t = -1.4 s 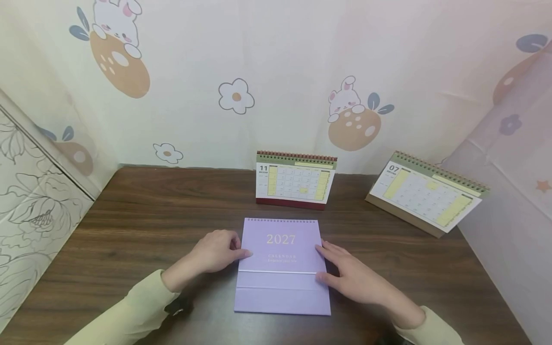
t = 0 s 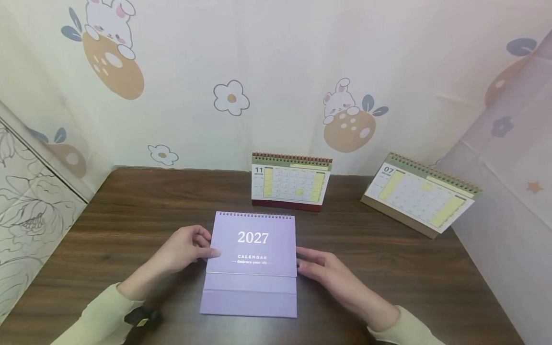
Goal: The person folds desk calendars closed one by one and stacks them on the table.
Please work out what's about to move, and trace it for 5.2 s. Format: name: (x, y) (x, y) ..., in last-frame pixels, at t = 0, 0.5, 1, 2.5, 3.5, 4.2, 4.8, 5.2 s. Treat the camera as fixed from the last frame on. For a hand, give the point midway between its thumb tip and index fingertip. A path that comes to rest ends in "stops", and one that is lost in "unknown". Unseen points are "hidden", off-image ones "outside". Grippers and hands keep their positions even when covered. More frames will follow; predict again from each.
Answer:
purple desk calendar: (252, 263) (227, 263) (202, 257) (168, 254) stops
left hand: (222, 250) (199, 246) (174, 242) (145, 230) (222, 212) (255, 169) (263, 164) (263, 167)
right hand: (303, 257) (281, 257) (254, 251) (218, 249) (269, 216) (340, 179) (340, 168) (339, 170)

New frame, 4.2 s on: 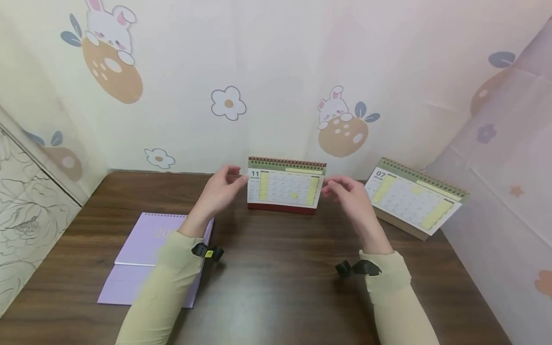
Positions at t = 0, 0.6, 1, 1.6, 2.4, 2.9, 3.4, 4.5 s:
left hand: (251, 172) (260, 167) (260, 170) (257, 174) (257, 168) (256, 162) (255, 159) (253, 155)
right hand: (334, 182) (334, 172) (333, 173) (332, 177) (331, 174) (334, 167) (338, 164) (344, 162)

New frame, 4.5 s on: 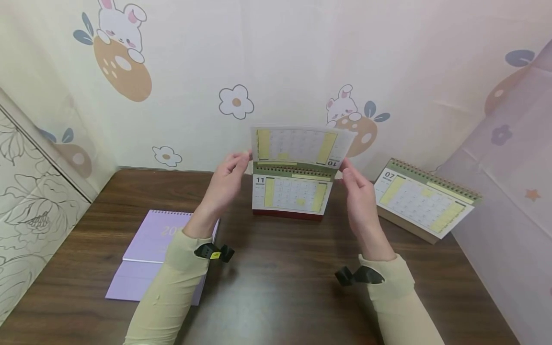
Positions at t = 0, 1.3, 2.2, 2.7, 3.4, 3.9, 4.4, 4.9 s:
red desk calendar: (292, 186) (292, 190) (292, 193) (291, 192) (292, 191) (291, 193) (292, 193) (291, 198)
left hand: (260, 154) (262, 165) (262, 172) (264, 173) (263, 175) (263, 178) (263, 180) (260, 183)
right hand: (353, 162) (348, 176) (342, 184) (340, 186) (340, 183) (340, 183) (339, 184) (340, 189)

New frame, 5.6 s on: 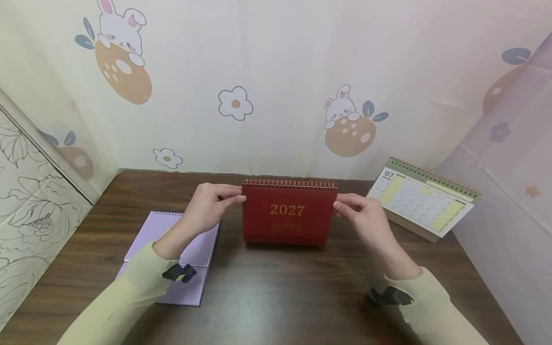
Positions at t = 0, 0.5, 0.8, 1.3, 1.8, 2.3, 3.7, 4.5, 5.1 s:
red desk calendar: (288, 213) (285, 222) (285, 226) (283, 238) (282, 250) (280, 257) stops
left hand: (252, 197) (249, 206) (248, 208) (248, 207) (250, 215) (252, 220) (254, 223) (267, 253) (268, 274)
right hand: (341, 203) (345, 210) (346, 213) (337, 216) (333, 225) (329, 228) (326, 232) (318, 249) (309, 271)

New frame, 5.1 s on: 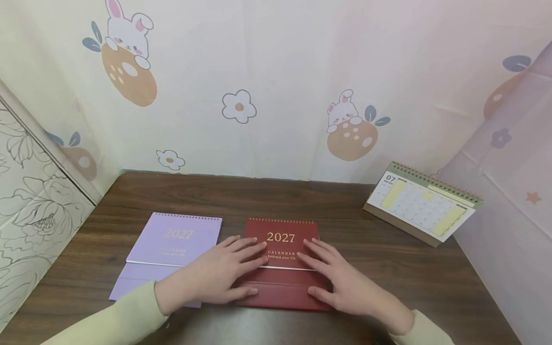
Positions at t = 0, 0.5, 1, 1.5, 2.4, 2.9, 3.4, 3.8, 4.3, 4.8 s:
left hand: (271, 276) (268, 281) (267, 286) (267, 284) (254, 243) (252, 249) (252, 246) (255, 239) stops
right hand: (311, 274) (310, 282) (309, 291) (309, 290) (323, 259) (322, 260) (322, 258) (323, 257) (327, 251) (331, 248)

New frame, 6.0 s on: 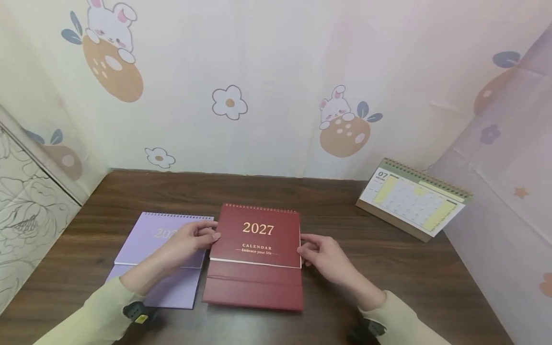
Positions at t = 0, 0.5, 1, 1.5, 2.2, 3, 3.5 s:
red desk calendar: (256, 255) (233, 251) (211, 255) (189, 254) (168, 257) (163, 259) (164, 261)
left hand: (228, 231) (205, 228) (188, 230) (171, 227) (147, 230) (142, 233) (162, 224)
right hand: (307, 244) (282, 241) (257, 246) (236, 250) (213, 258) (208, 257) (222, 239)

